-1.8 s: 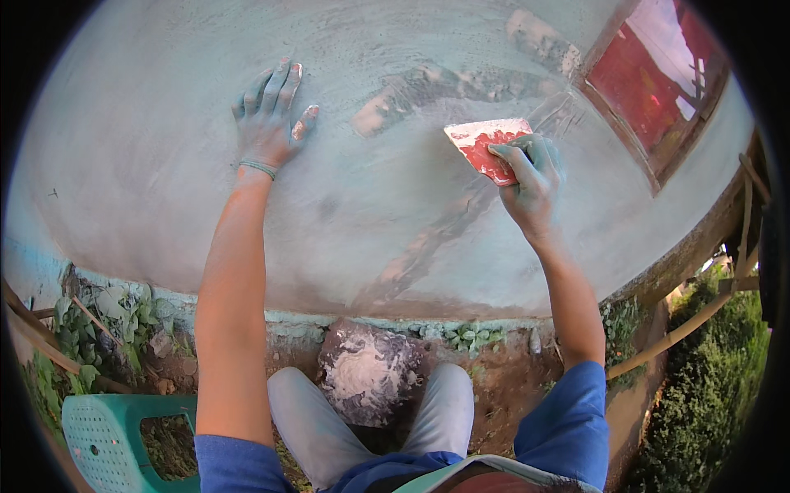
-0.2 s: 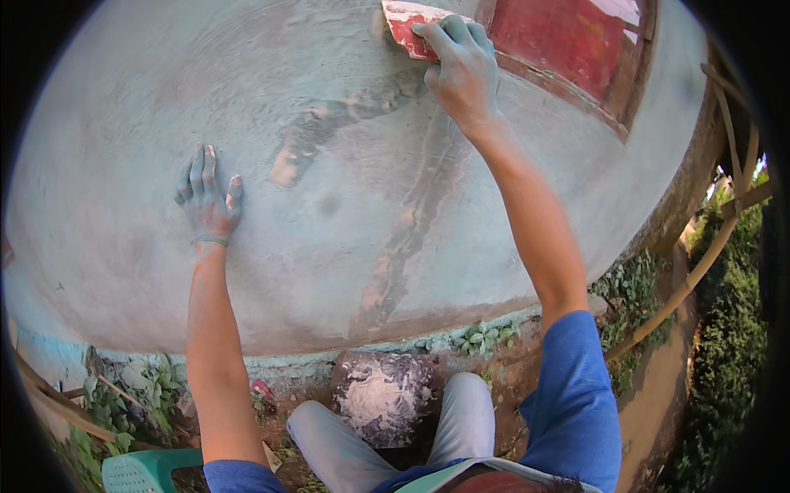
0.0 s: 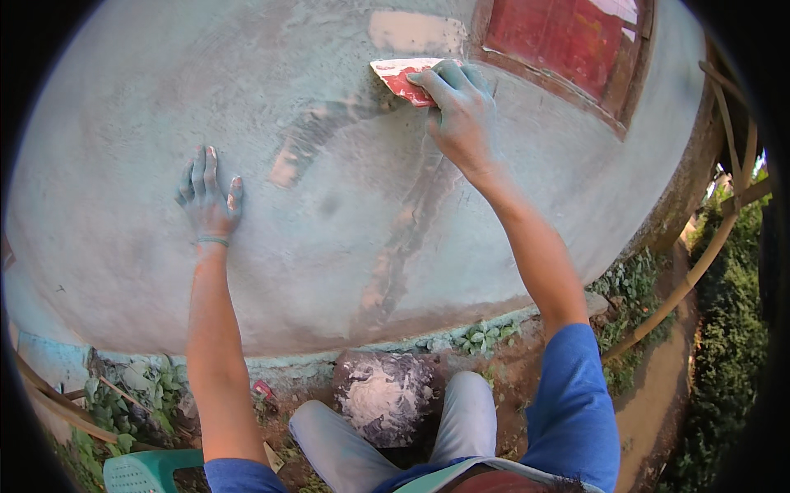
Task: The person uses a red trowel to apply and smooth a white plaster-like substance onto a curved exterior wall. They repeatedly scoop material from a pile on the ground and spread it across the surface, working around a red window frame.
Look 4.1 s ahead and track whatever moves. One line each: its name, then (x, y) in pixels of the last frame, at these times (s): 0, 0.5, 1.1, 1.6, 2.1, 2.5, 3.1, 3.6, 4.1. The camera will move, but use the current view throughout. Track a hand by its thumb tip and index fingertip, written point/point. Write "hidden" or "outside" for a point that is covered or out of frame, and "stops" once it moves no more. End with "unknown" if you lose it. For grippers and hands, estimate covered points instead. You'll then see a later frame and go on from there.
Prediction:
red trowel: (407, 79) (407, 91) (421, 74) (418, 89) (419, 77) (403, 48) (424, 80) (433, 39) (476, 262)
right hand: (431, 95)/(416, 79) (425, 101)/(412, 85) (439, 89)/(429, 71) (436, 100)/(425, 78) (438, 91)/(426, 74) (420, 73)/(407, 55) (432, 104)/(419, 79) (458, 62)/(435, 41) (477, 274)/(476, 260)

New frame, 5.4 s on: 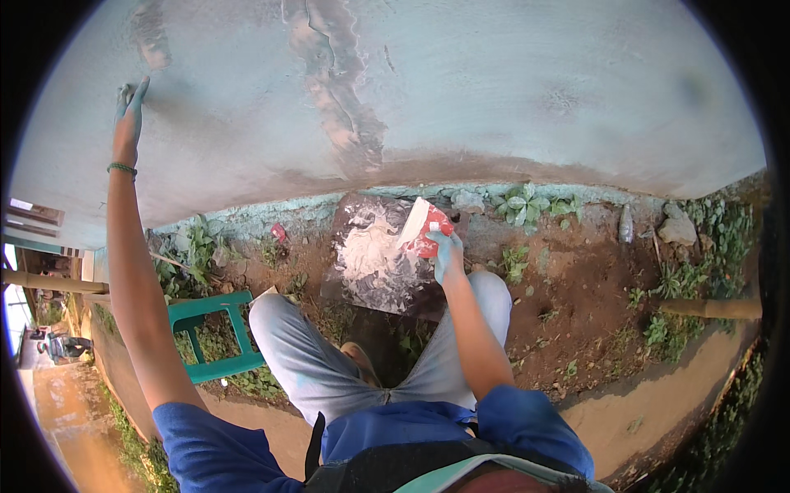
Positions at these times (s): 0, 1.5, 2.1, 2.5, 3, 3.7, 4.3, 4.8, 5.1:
red trowel: (425, 228) (405, 223) (403, 226) (401, 207) (391, 254) (421, 236) (352, 136) (226, 97) (123, 94)
left hand: (148, 82)/(131, 84) (195, 125)/(181, 116) (261, 243)/(252, 232) (303, 279)/(294, 278) (348, 298)/(349, 306) (324, 281)/(329, 282) (158, 169)/(154, 165) (118, 146)/(104, 132) (186, 314)/(174, 288)
right hand: (428, 233)/(431, 223) (408, 226)/(412, 214) (406, 228)/(411, 217) (409, 214)/(405, 204) (404, 265)/(387, 255) (421, 242)/(418, 236) (365, 135)/(357, 116) (215, 93)/(244, 61) (100, 95)/(148, 55)

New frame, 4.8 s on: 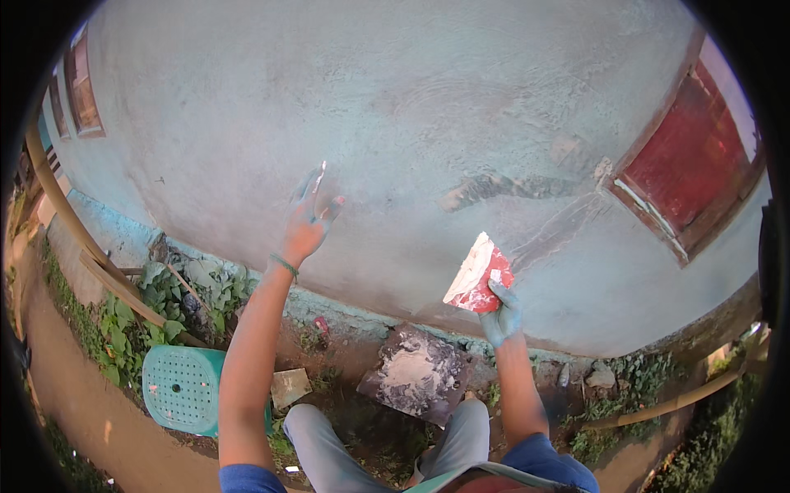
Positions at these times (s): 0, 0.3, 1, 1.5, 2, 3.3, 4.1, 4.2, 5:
red trowel: (479, 276) (496, 261) (510, 356) (485, 389) (475, 374) (399, 260) (538, 161) (546, 134) (524, 82)
green plastic stool: (193, 389) (193, 389) (193, 389) (196, 392) (192, 390) (266, 423) (254, 395) stops
left hand: (336, 204)/(318, 168) (250, 370)/(231, 336) (224, 417)/(197, 400) (231, 406)/(188, 385) (226, 412)/(183, 372) (194, 375)/(197, 364) (206, 175)/(207, 150) (223, 119)/(223, 91) (347, 30)/outside
right hand: (492, 280)/(490, 260) (515, 268)/(511, 252) (522, 360)/(523, 343) (500, 392)/(499, 378) (489, 377)/(492, 359) (406, 261)/(421, 259) (523, 164)/(545, 160) (533, 144)/(552, 130) (519, 110)/(519, 80)

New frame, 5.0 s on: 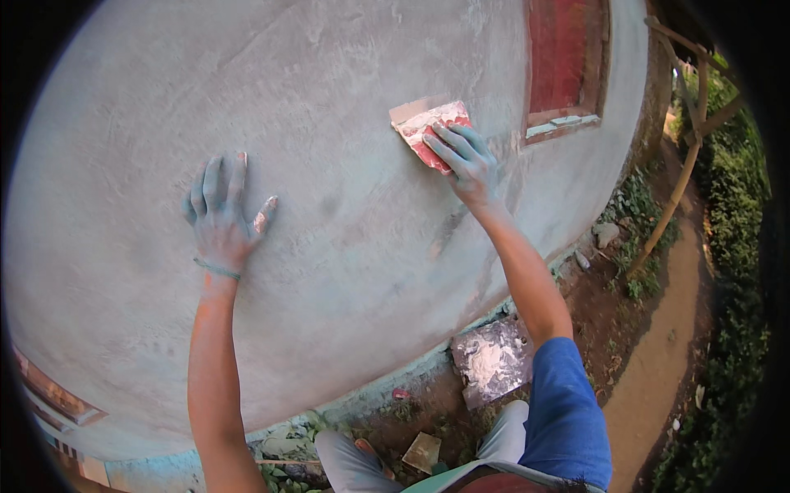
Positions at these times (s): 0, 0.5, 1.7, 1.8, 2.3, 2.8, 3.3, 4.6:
red trowel: (431, 132) (429, 139) (469, 116) (470, 110) (471, 105) (462, 107) (477, 102) (484, 123)
right hand: (441, 156)/(428, 136) (441, 159)/(426, 138) (479, 136)/(464, 111) (480, 131)/(466, 107) (481, 127)/(468, 104) (472, 134)/(458, 109) (485, 121)/(472, 101) (496, 135)/(484, 115)

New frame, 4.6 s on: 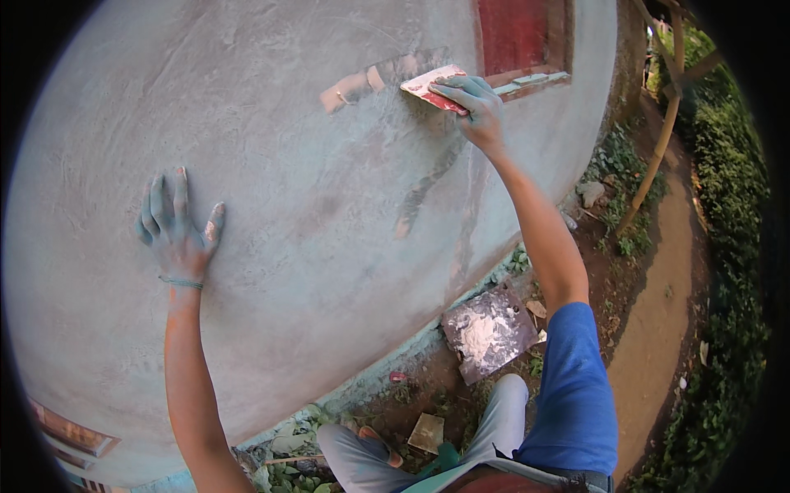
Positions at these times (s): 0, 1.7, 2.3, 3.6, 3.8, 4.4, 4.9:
red trowel: (436, 89) (442, 69) (440, 69) (404, 79) (412, 100) (376, 110) (343, 115)
right hand: (451, 100)/(434, 81) (454, 90)/(441, 70) (456, 89)/(442, 64) (422, 91)/(402, 76) (430, 107)/(408, 94) (393, 122)/(371, 107) (358, 137)/(334, 119)

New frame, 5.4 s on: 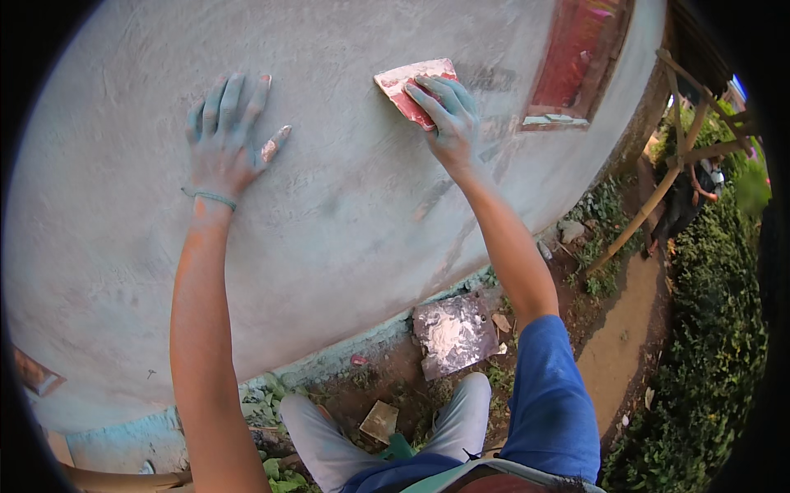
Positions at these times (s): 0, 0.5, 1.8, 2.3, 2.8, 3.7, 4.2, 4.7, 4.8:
red trowel: (413, 90) (407, 97) (407, 116) (404, 101) (427, 91) (407, 92) (446, 90) (437, 111) (446, 102)
right hand: (423, 111)/(413, 88) (416, 118)/(402, 95) (411, 137)/(402, 116) (412, 118)/(400, 100) (430, 113)/(422, 93) (416, 114)/(406, 95) (447, 105)/(444, 87) (443, 129)/(436, 109) (455, 118)/(446, 98)

